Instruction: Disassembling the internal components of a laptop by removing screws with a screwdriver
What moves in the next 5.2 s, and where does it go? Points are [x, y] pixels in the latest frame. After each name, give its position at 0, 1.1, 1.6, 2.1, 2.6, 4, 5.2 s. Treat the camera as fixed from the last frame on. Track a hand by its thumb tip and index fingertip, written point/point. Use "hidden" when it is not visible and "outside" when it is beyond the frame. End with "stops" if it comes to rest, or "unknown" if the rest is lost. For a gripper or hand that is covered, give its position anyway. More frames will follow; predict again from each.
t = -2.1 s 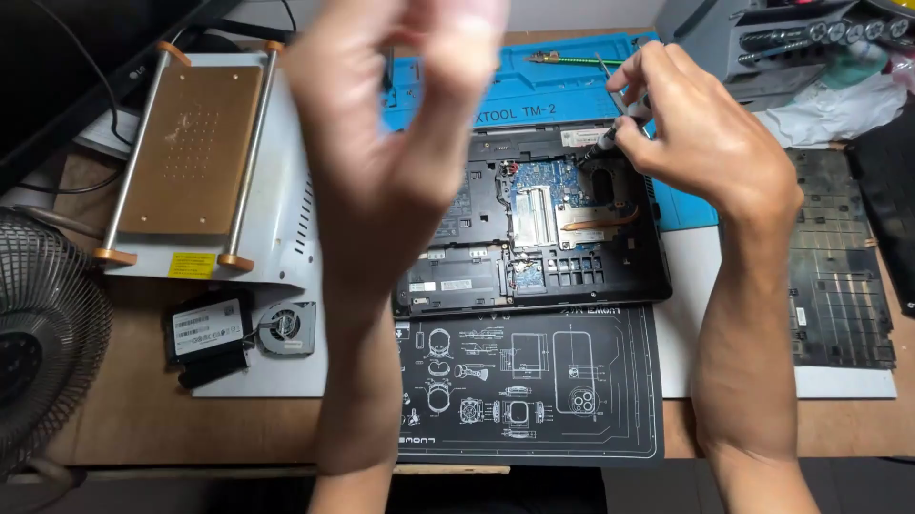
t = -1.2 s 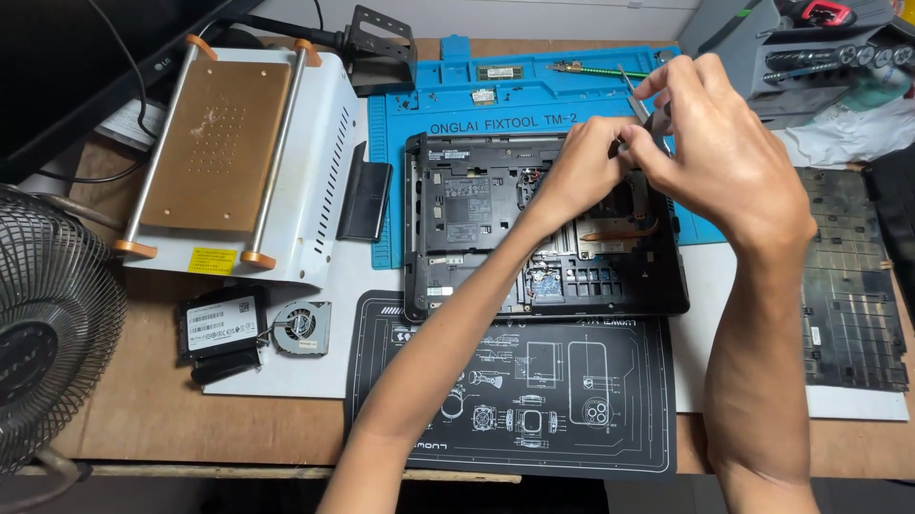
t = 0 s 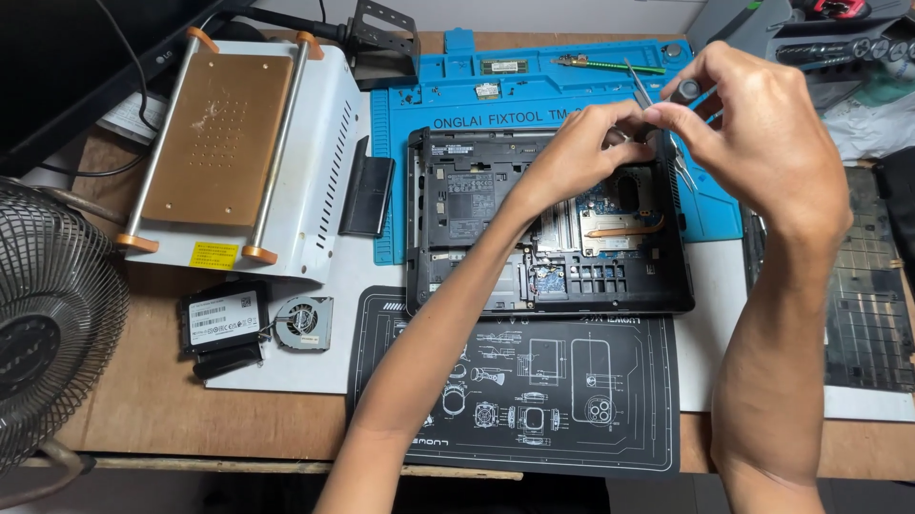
black and gray precision screwdriver: [656, 121] [657, 115] [658, 114] [658, 107] [721, 71] [717, 83] [708, 74]
left hand: [656, 151]/[659, 138] [649, 145]/[654, 142] [648, 144]/[645, 146] [649, 144]/[645, 145] [637, 113]/[646, 85] [602, 87]/[612, 73] [603, 89]/[614, 81]
right hand: [647, 110]/[680, 103] [653, 99]/[679, 97] [652, 121]/[673, 102] [651, 119]/[672, 102] [754, 40]/[770, 55] [729, 69]/[729, 54] [738, 17]/outside

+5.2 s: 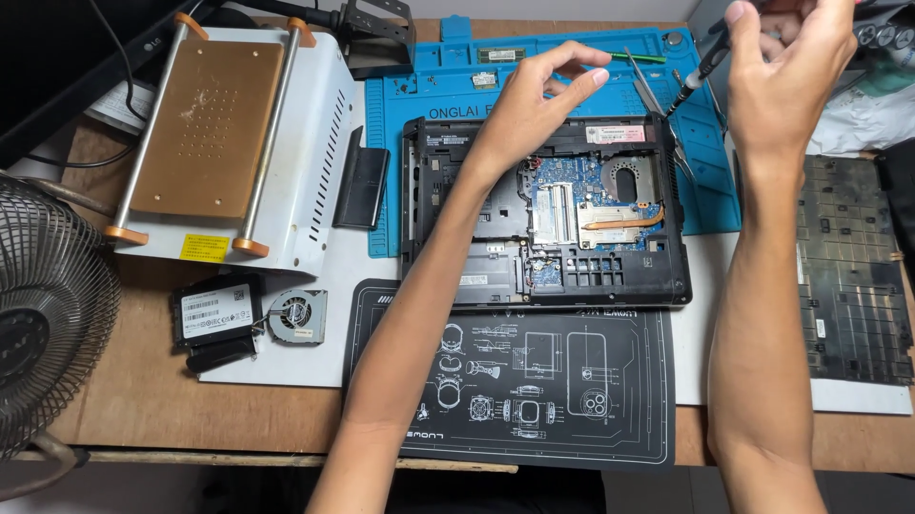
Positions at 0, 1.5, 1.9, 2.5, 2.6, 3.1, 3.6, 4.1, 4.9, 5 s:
right hand: outside [762, 12]/[778, 13] [734, 7]/outside [720, 10]/[758, 7] [739, 16]/[767, 0] [746, 20]/outside [729, 25]/outside [724, 16]/[757, 13] [727, 21]/outside [728, 21]/outside

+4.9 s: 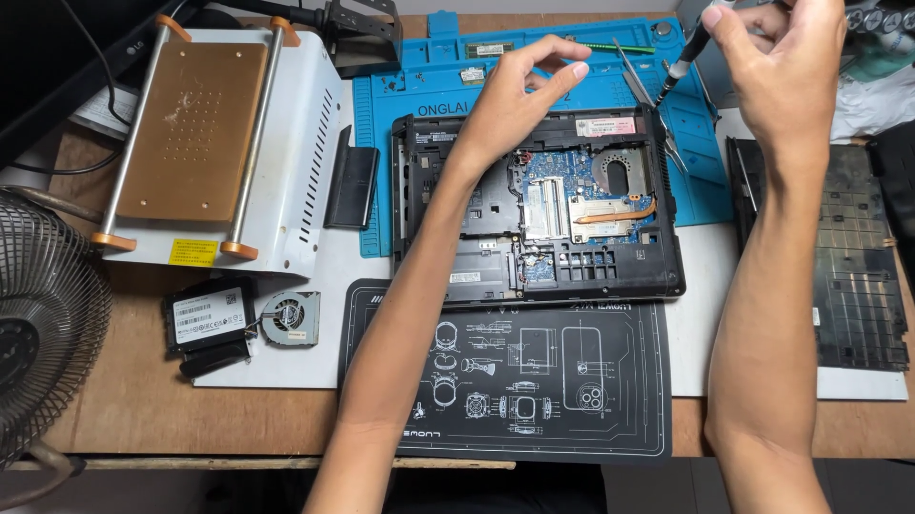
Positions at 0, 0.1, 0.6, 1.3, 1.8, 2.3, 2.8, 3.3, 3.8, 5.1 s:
black and gray precision screwdriver: [695, 46] [696, 46] [715, 30] [693, 25] [688, 26] [693, 26] [689, 32] [621, 129] [550, 248] [568, 255]
left hand: [581, 69]/[593, 57] [581, 69]/[593, 57] [582, 68]/[593, 57] [612, 105]/[614, 99] [613, 106]/[610, 116] [613, 99]/[609, 111] [612, 104]/[609, 113] [560, 48]/[587, 32] [537, 56]/[554, 52] [534, 245]/[585, 230]
right hand: [713, 8]/outside [714, 8]/outside outside outside outside outside outside [637, 111]/[651, 69] [576, 257]/[558, 229] [564, 254]/[605, 248]

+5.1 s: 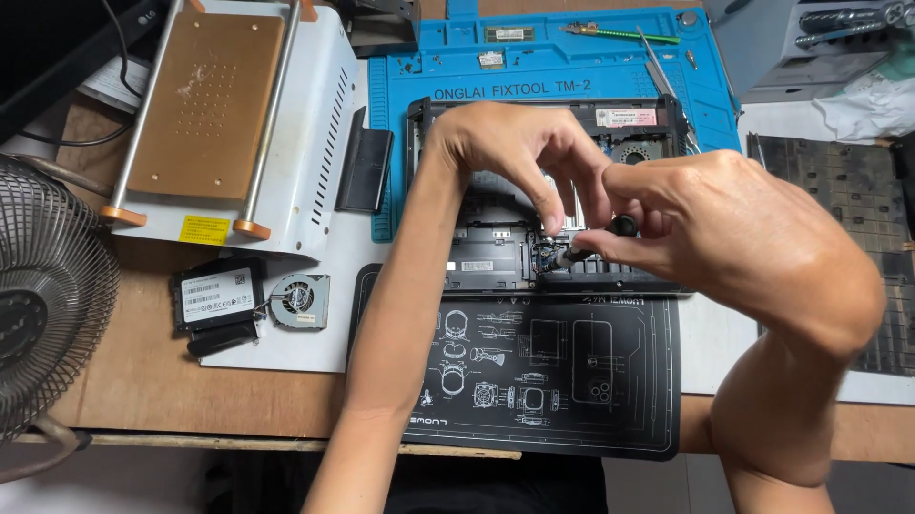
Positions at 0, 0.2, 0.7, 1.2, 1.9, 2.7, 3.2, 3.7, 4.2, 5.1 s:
left hand: [556, 235]/[609, 222] [557, 256]/[622, 237] [580, 258]/[598, 256] [586, 259]/[607, 258] [579, 248]/[629, 243] [583, 248]/[601, 243] [584, 249]/[610, 256] [578, 252]/[601, 249] [607, 201]/[641, 200] [637, 127]/[662, 120]
right hand: [586, 245]/[628, 241] [573, 255]/[610, 252] [567, 248]/[612, 215] [593, 261]/[658, 239] [608, 256]/[630, 241] [596, 272]/[581, 182] [612, 256]/[621, 215] [614, 261]/[617, 213] [616, 255]/[644, 249] [613, 259]/[632, 251]

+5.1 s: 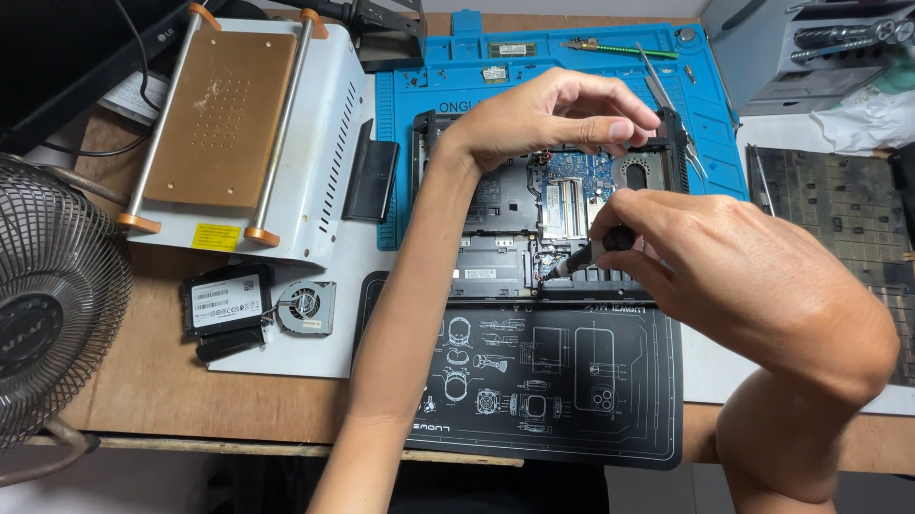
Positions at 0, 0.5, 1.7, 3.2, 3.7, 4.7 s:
left hand: [631, 137]/[655, 130] [633, 138]/[656, 133] [632, 140]/[655, 135] [630, 138]/[653, 135] [629, 139]/[652, 136] [587, 99]/[613, 96]
right hand: [610, 265]/[628, 257] [607, 266]/[634, 260] [606, 264]/[623, 256] [598, 264]/[619, 259] [598, 263]/[618, 260] [588, 264]/[626, 257]

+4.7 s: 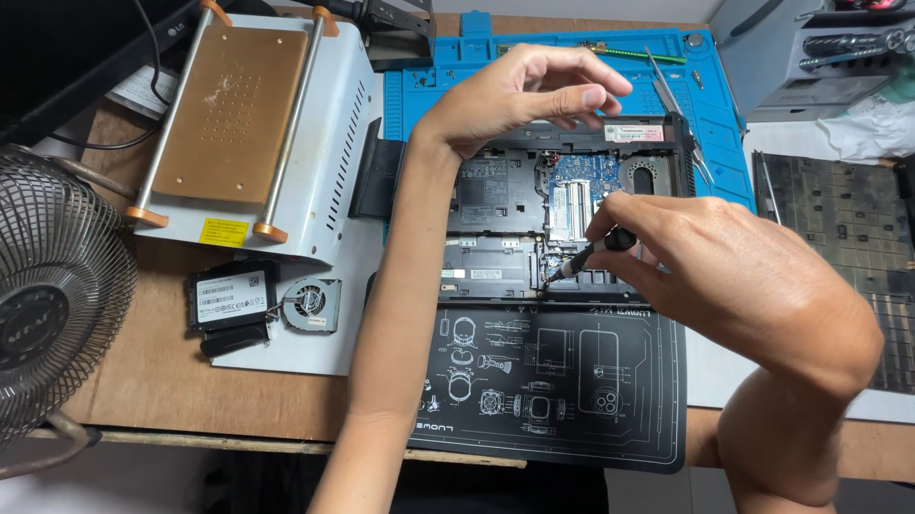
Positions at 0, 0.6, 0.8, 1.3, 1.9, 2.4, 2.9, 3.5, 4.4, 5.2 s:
black and gray precision screwdriver: [586, 256] [587, 258] [587, 258] [586, 257] [585, 258] [584, 256] [581, 257] [637, 227] [666, 139] [534, 327]
left hand: [601, 101]/[627, 99] [610, 110]/[634, 105] [612, 109]/[639, 106] [614, 111]/[640, 107] [613, 112]/[639, 106] [614, 112]/[641, 107] [612, 111]/[638, 108] [587, 69]/[612, 63] [598, 132]/[624, 136] [561, 146]/[561, 138]
right hand: [597, 266]/[636, 259] [597, 269]/[633, 261] [598, 270]/[637, 260] [596, 268]/[630, 262] [592, 266]/[631, 266] [592, 265]/[625, 261] [588, 264]/[621, 260] [645, 244]/[658, 218] [701, 147]/[750, 103] [536, 338]/[539, 320]

